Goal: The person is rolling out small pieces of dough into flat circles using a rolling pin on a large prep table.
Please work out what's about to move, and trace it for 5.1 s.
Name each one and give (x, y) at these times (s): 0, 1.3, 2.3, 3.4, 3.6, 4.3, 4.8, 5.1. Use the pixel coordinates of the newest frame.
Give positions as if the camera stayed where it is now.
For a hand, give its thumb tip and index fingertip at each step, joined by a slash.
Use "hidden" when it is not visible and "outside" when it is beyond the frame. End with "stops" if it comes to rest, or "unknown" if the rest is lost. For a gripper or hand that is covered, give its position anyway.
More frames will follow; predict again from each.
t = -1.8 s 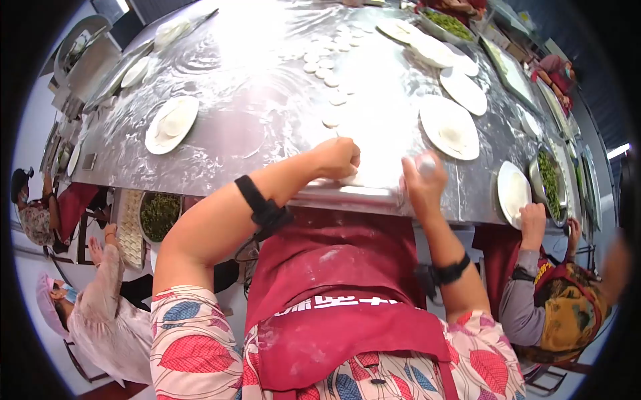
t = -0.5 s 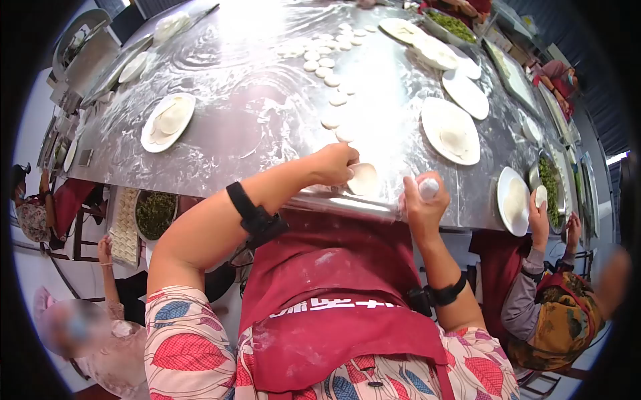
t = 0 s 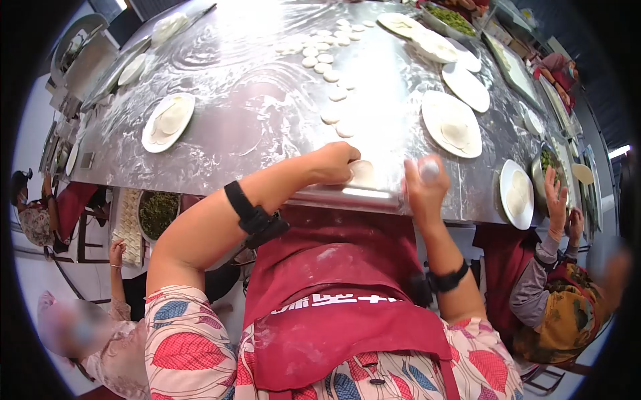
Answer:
steel rolling pin with upright handle: (351, 198) (366, 202) (347, 206) (354, 198) (352, 179) (351, 200) (351, 192) (348, 199)
round piece of white dough: (362, 174) (428, 118) (436, 108) stops
round piece of white dough: (346, 129) hidden (344, 145) (356, 178) (366, 165) (362, 178) stops
left hand: (353, 170)/(351, 168) (439, 108)/(434, 106) (349, 137)/(347, 123) (348, 168)/(349, 168) (362, 161)/(361, 158) (351, 169)/(349, 168) stops
right hand: (404, 161)/(414, 168) (407, 186)/(416, 193) (404, 188)/(414, 195) (403, 158)/(413, 164) (400, 132)/(411, 138) (406, 165)/(417, 173) (405, 155)/(417, 163) (403, 160)/(414, 166)

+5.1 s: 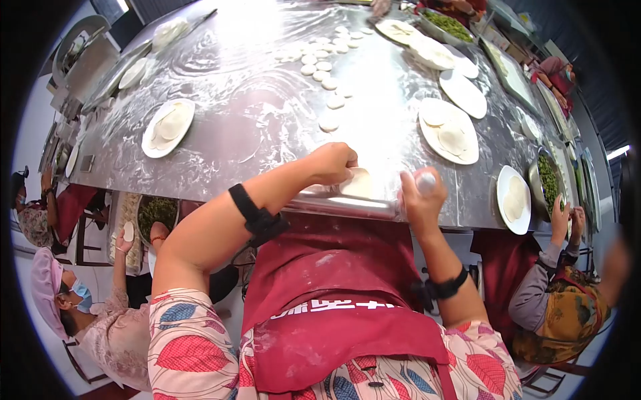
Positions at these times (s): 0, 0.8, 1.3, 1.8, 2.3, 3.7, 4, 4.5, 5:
steel rolling pin with upright handle: (346, 206) (346, 186) (346, 189) (351, 185) (368, 201) (342, 206) (341, 187) (343, 189) (346, 199)
round piece of white dough: (357, 183) (362, 167) (362, 170) (355, 171) (446, 136) (433, 115) stops
round piece of white dough: (329, 122) (329, 122) (329, 122) (329, 122) (329, 122) (344, 162) (345, 168) (346, 177) (347, 180)
left hand: (348, 177)/(348, 172) (359, 167)/(355, 165) (359, 167)/(355, 166) (352, 168)/(343, 168) (459, 126)/(456, 123) (350, 163)/(346, 153) (349, 166)/(351, 161) (352, 170)/(350, 166) (346, 171)/(346, 166)
right hand: (400, 168)/(411, 173) (395, 140)/(405, 143) (396, 146)/(407, 152) (397, 141)/(410, 146) (403, 186)/(416, 187) (402, 178)/(412, 185) (395, 144)/(405, 151) (397, 149)/(407, 155) (402, 162)/(412, 170)

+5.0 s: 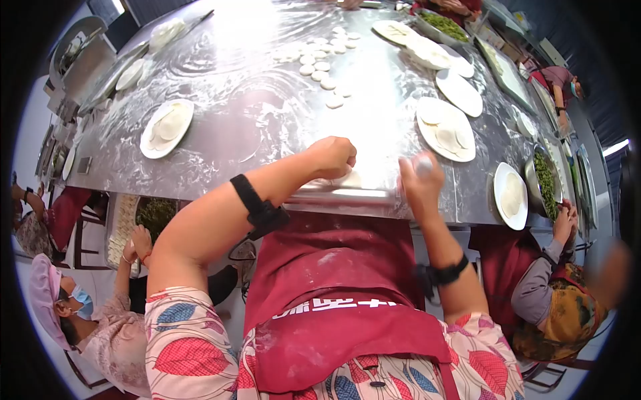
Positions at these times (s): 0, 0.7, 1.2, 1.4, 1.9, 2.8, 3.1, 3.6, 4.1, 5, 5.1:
steel rolling pin with upright handle: (348, 197) (341, 186) (342, 180) (345, 201) (342, 207) (348, 189) (367, 200) (371, 193) (347, 202) (345, 186) (345, 188)
round piece of white dough: (348, 178) (354, 169) (355, 163) (354, 177) (355, 180) (355, 174) (380, 164) (435, 114) stops
round piece of white dough: (335, 101) (335, 101) (335, 101) (335, 101) (335, 101) (335, 101) (335, 101) (334, 125) (334, 152) (355, 172) (356, 176)
left hand: (346, 169)/(346, 165) (349, 167)/(348, 164) (346, 163)/(345, 162) (346, 168)/(347, 166) (349, 170)/(350, 169) (353, 173)/(345, 167) (391, 154)/(390, 148) (370, 107)/(370, 92) (342, 145)/(340, 138) (356, 171)/(354, 167) (355, 173)/(355, 170)
right hand: (402, 160)/(412, 167) (396, 141)/(406, 147) (392, 132)/(402, 138) (402, 167)/(411, 175) (402, 178)/(412, 185) (401, 151)/(411, 157) (406, 180)/(416, 186) (406, 176)/(417, 180) (402, 173)/(413, 181) (397, 140)/(405, 148) (399, 147)/(408, 155)

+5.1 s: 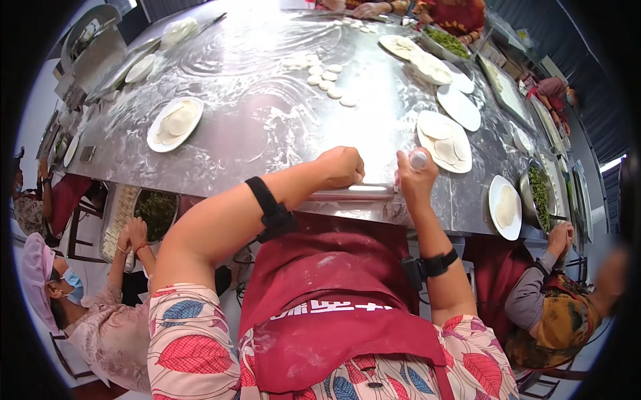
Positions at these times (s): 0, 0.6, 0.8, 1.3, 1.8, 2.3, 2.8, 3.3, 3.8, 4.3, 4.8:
steel rolling pin with upright handle: (347, 192) (348, 209) (348, 190) (346, 186) (348, 195) (348, 208) (346, 209) (349, 209) (349, 211) (361, 208) (344, 192)
round piece of white dough: (357, 182) (353, 190) (354, 179) (359, 174) (359, 180) (359, 187) (359, 189) (357, 186) (352, 192) (436, 135) (443, 139)
left hand: (357, 179)/(357, 176) (348, 176)/(349, 174) (350, 175)/(350, 173) (357, 174)/(356, 171) (356, 175)/(354, 172) (354, 179)/(352, 176) (353, 182)/(353, 179) (350, 177)/(353, 175) (358, 181)/(354, 177) (428, 133)/(422, 126) (319, 203)/(318, 191)
right hand: (399, 155)/(407, 163) (402, 180)/(411, 187) (397, 152)/(406, 159) (395, 144)/(404, 150) (399, 157)/(408, 163) (402, 179)/(411, 185) (401, 178)/(410, 183) (403, 176)/(412, 183) (403, 190)/(413, 197) (407, 194)/(415, 199) (399, 150)/(406, 158)

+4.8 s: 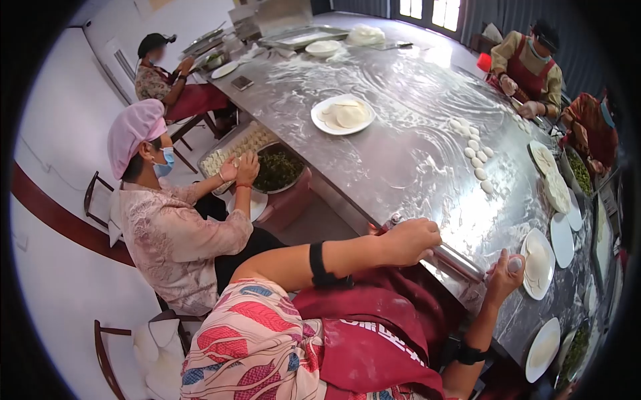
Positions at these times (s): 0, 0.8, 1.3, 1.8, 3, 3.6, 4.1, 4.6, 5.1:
steel rolling pin with upright handle: (448, 258) (446, 258) (451, 251) (448, 259) (456, 271) (455, 268) (451, 264) (443, 264) (444, 264)
round piece of white dough: (487, 186) (487, 186) (487, 186) (487, 186) (472, 226) (453, 232) (453, 229) (455, 238) (459, 239)
bunch of small dough pieces: (472, 146) (472, 146) (484, 160) (483, 203) (476, 195) stops
left hand: (430, 254)/(435, 245) (462, 122)/(457, 104) (494, 164)/(496, 152) (505, 209)/(513, 197) (485, 229)/(490, 225) (470, 234)/(470, 235) (463, 230)/(469, 222) (465, 235)/(471, 233) (465, 234)/(471, 235)
right hand: (505, 250)/(506, 259) (496, 267)/(502, 272) (496, 266)/(501, 272) (489, 272)/(495, 278) (500, 269)/(502, 277) (500, 266)/(502, 275) (496, 267)/(499, 277) stops

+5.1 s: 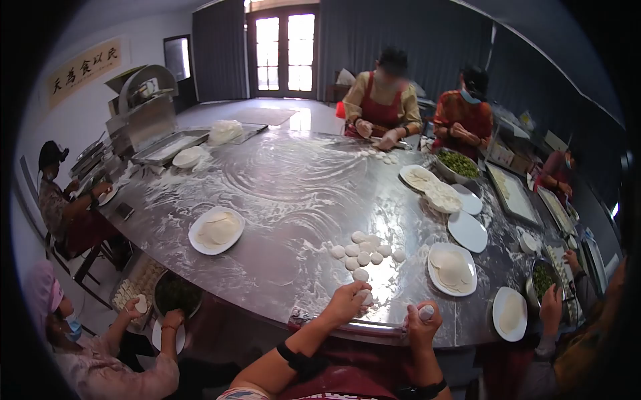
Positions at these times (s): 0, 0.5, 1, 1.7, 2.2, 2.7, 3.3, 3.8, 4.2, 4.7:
steel rolling pin with upright handle: (359, 328) (355, 325) (358, 328) (365, 315) (364, 311) (364, 311) (363, 331) stops
round piece of white dough: (365, 297) (368, 296) (365, 305) (364, 303) (371, 296) (373, 296) (373, 308) stops
left hand: (365, 294)/(371, 291) (365, 295)/(370, 290) (365, 303)/(364, 298) (364, 302)/(363, 299) (371, 299)/(369, 295) (371, 299)/(369, 296) (366, 304)/(363, 301) (368, 309)/(366, 306) (365, 304)/(366, 301) (364, 305)/(365, 304)
right hand: (410, 307)/(417, 311) (410, 305)/(418, 309) (410, 307)/(417, 310) (406, 281)/(412, 285) (403, 274)/(411, 278) (403, 276)/(412, 279) (409, 302)/(417, 305) (408, 298)/(417, 301) (409, 307)/(418, 310) (410, 300)/(419, 301)

